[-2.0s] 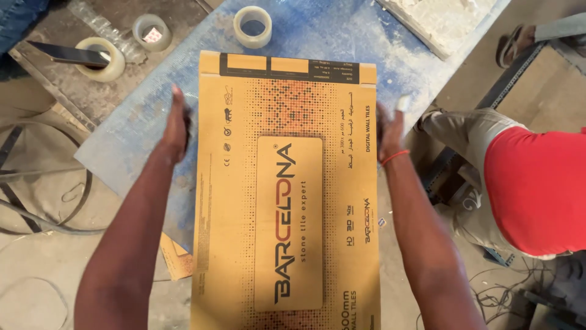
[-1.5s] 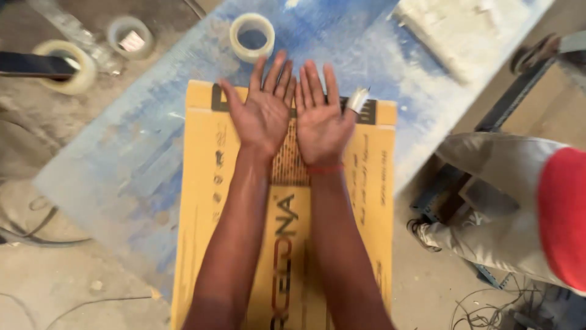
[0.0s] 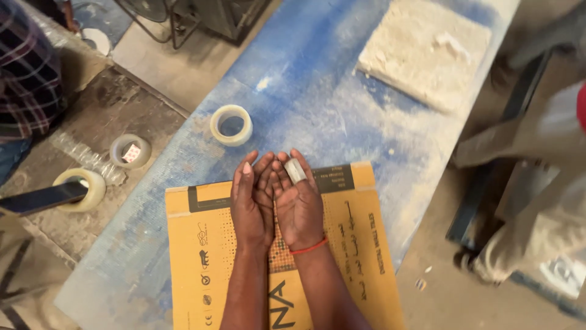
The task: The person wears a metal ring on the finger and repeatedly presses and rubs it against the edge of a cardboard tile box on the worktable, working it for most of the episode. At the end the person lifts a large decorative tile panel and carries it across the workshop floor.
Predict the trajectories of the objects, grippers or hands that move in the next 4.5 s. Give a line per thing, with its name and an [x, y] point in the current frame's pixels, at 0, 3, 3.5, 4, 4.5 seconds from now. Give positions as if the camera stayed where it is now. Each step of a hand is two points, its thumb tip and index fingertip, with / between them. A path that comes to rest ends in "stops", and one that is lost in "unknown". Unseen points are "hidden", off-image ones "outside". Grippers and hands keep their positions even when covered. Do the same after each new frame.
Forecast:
right hand: [295, 170]/[292, 151] [314, 171]/[307, 162] [337, 164]/[336, 153] [339, 165]/[338, 151] [347, 171]/[345, 158]

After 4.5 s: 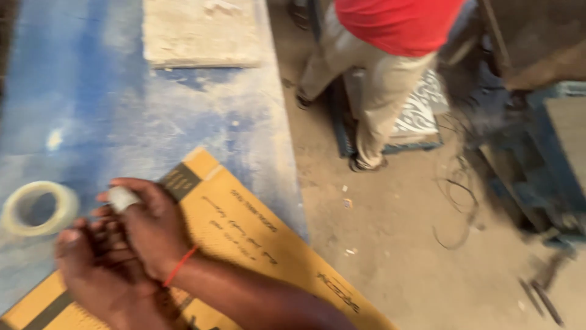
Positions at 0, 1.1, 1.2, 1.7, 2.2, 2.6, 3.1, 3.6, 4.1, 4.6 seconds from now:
left hand: [71, 238]/[71, 233] [158, 197]/[154, 189] [159, 198]/[155, 190] [150, 202]/[160, 203] [147, 199]/[152, 195] [151, 197]/[150, 191] [149, 199]/[151, 192] [151, 197]/[155, 191] stops
right hand: [121, 197]/[117, 185] [175, 229]/[166, 207] [175, 228]/[167, 208] [169, 224]/[160, 207] [170, 218]/[164, 203] [173, 210]/[165, 202] stops

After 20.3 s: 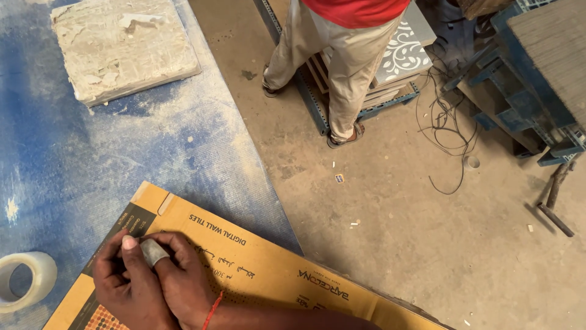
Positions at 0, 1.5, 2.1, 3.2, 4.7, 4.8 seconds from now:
right hand: [154, 255]/[145, 245] [147, 257]/[132, 249] [149, 256]/[132, 250] stops

